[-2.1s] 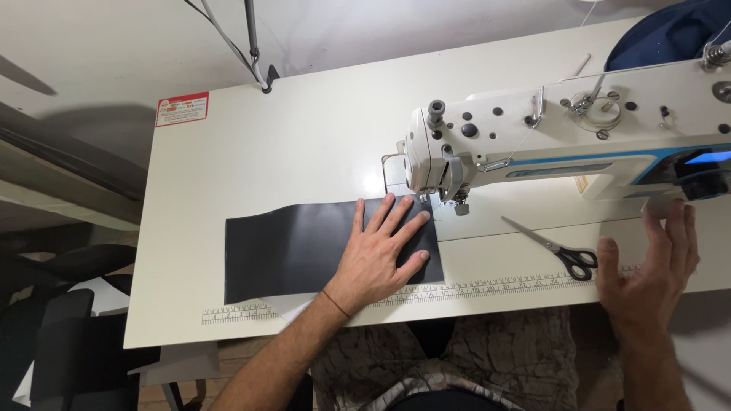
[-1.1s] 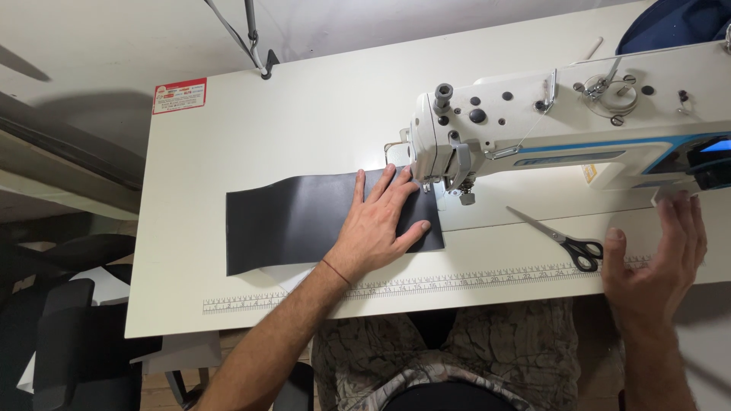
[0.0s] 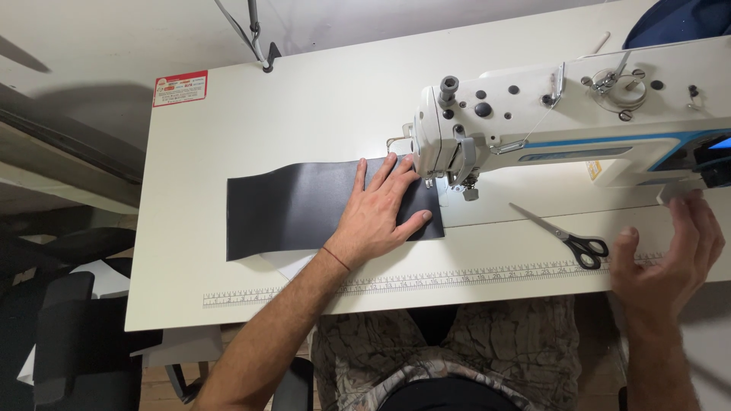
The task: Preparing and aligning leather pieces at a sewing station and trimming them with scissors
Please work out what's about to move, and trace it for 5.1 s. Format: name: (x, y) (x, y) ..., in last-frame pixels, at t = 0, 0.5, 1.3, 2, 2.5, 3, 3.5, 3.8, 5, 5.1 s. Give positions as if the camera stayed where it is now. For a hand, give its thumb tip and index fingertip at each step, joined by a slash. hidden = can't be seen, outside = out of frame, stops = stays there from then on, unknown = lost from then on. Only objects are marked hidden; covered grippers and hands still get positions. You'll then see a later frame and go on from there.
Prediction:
black leather and white fabric panel: (326, 207) (325, 197) (325, 191) (326, 182) (326, 175) (325, 173) (325, 170) (325, 166) stops
left hand: (427, 214)/(418, 178) (425, 203)/(417, 161) (425, 201)/(418, 161) (424, 187)/(417, 149) (420, 177)/(415, 141) (423, 181)/(415, 143) (420, 175)/(414, 139) (416, 169)/(414, 134) stops
right hand: (635, 229)/(675, 201) (638, 230)/(671, 202) (644, 237)/(667, 204) (642, 240)/(678, 204) (642, 239)/(671, 202) (652, 231)/(651, 214) (650, 240)/(662, 223) (646, 237)/(682, 202) (653, 230)/(662, 201) (652, 236)/(675, 202)

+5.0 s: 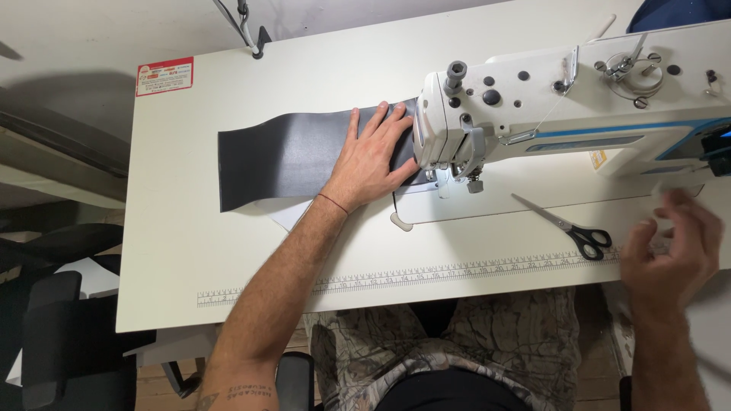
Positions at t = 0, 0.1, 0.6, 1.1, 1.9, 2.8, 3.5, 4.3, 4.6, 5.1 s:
black leather and white fabric panel: (319, 155) (318, 156) (313, 162) (298, 198) (374, 269) (377, 247) (332, 251) (348, 260) (421, 264) (448, 261)
black-handled scissors: (570, 228) (570, 228) (572, 232) (526, 271) (435, 239) (416, 208) (591, 192) (593, 199) stops
left hand: (415, 161)/(411, 121) (414, 160)/(411, 121) (411, 150)/(401, 115) (395, 153)/(367, 123) (385, 205)/(339, 201) (376, 168)/(374, 171) (314, 195)/(306, 201) (341, 358)/(332, 354) (328, 334)/(313, 312) (312, 237)/(243, 256)
right hand: (654, 221)/(664, 192) (653, 227)/(678, 192) (592, 254)/(597, 241) (538, 297)/(526, 291) (446, 235)/(430, 258) (430, 224)/(423, 246) (600, 220)/(606, 217) (408, 271)/(408, 263) (595, 227)/(606, 222) (715, 241)/(708, 272)

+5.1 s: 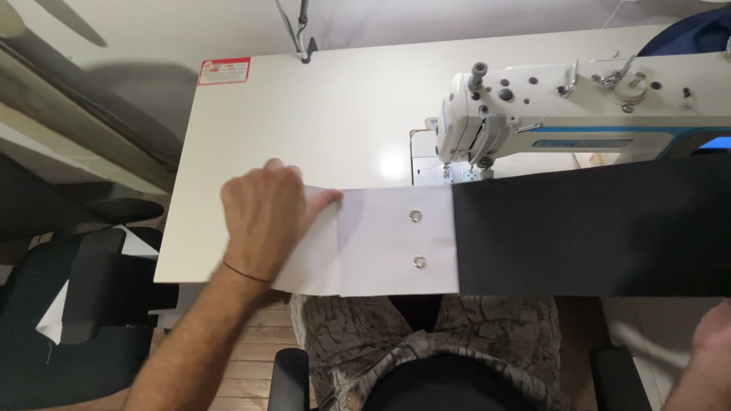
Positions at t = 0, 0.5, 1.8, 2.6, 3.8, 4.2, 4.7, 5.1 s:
black leather and white fabric panel: (456, 240) (441, 244) (427, 232) (474, 235) (467, 225) (469, 229) (463, 215) (454, 205)
left hand: (342, 201)/(284, 208) (395, 177)/(334, 183) (357, 228)/(382, 207) (283, 237)/(285, 232) (464, 241)/(470, 201) (470, 248)/(470, 200) (464, 235)/(459, 186) (456, 222)/(449, 175)
right hand: (697, 247)/(692, 277) (581, 237)/(639, 210) (468, 271)/(430, 244) (480, 289)/(475, 250) (487, 265)/(480, 244) (464, 243)/(463, 200) (461, 227)/(459, 185) (452, 217)/(452, 177)

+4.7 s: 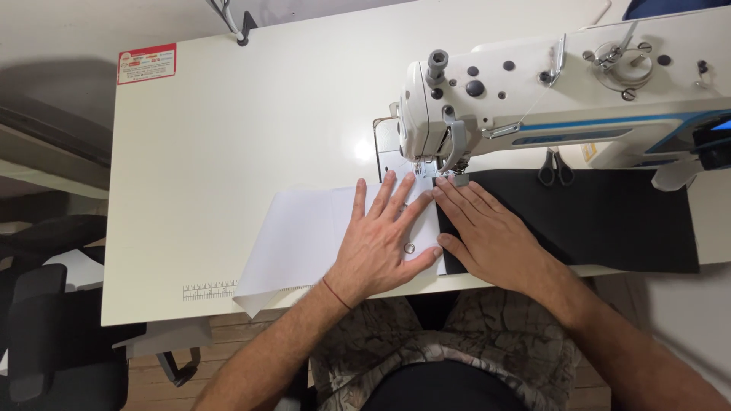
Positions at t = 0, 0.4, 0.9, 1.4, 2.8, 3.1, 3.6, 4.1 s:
black leather and white fabric panel: (439, 226) (429, 212) (426, 211) (427, 213) (424, 212) (424, 205) stops
left hand: (441, 250)/(432, 192) (431, 235)/(420, 179) (427, 233)/(417, 176) (428, 235)/(422, 179) (428, 237)/(424, 178) (427, 232)/(424, 173) (428, 234)/(424, 175) (430, 225)/(411, 161)
right hand: (437, 238)/(432, 190) (428, 226)/(424, 179) (427, 225)/(423, 179) (432, 226)/(428, 183) (622, 206)/(664, 173) (614, 206)/(650, 179) (592, 207)/(617, 192) (436, 254)/(454, 193)

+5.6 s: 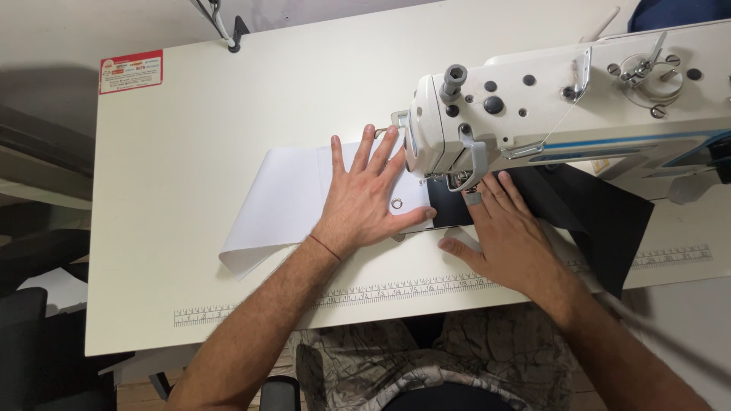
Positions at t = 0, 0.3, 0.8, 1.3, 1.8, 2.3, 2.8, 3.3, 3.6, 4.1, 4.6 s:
black leather and white fabric panel: (428, 188) (428, 182) (420, 180) (410, 174) (404, 167) (402, 164) (402, 162) (404, 160) (404, 159) (403, 153) (400, 143)
left hand: (433, 211)/(412, 144) (434, 205)/(410, 137) (428, 194)/(404, 124) (427, 218)/(401, 113) (424, 205)/(400, 104) (423, 206)/(405, 107) (423, 204)/(403, 100) (424, 204)/(405, 102) (420, 213)/(419, 121) (420, 198)/(412, 113) (419, 191)/(393, 104)
right hand: (440, 246)/(464, 194) (447, 240)/(466, 193) (650, 215)/(667, 191) (638, 227)/(666, 194) (638, 226)/(665, 195) (639, 218)/(644, 202) (640, 225)/(670, 196) (652, 220)/(646, 202) (655, 230)/(678, 203) (579, 194)/(578, 183) (536, 128)/(542, 141)

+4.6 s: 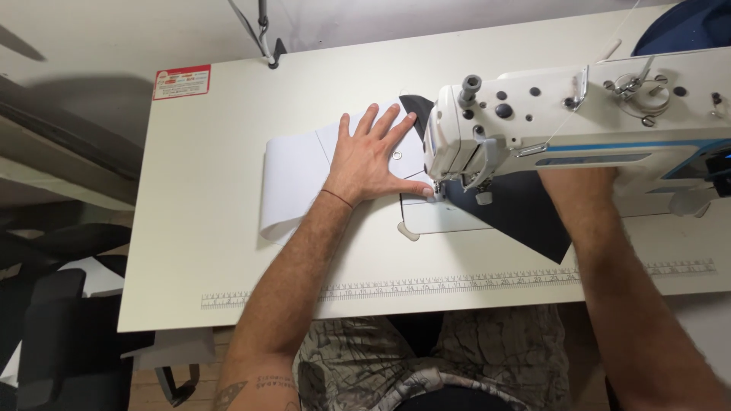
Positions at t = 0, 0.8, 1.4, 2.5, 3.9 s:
black leather and white fabric panel: (418, 151) (411, 155) (392, 165) (363, 191) (309, 226)
black-handled scissors: hidden hidden (552, 229) (424, 225) (562, 239)
left hand: (434, 192)/(414, 115) (416, 141)/(425, 104) (392, 143)/(385, 103) (369, 198)/(364, 194) (306, 235)/(313, 221)
right hand: (544, 143)/(550, 155) (546, 155)/(559, 169) (553, 262)/(557, 260) (433, 240)/(429, 267) (583, 255)/(587, 241)

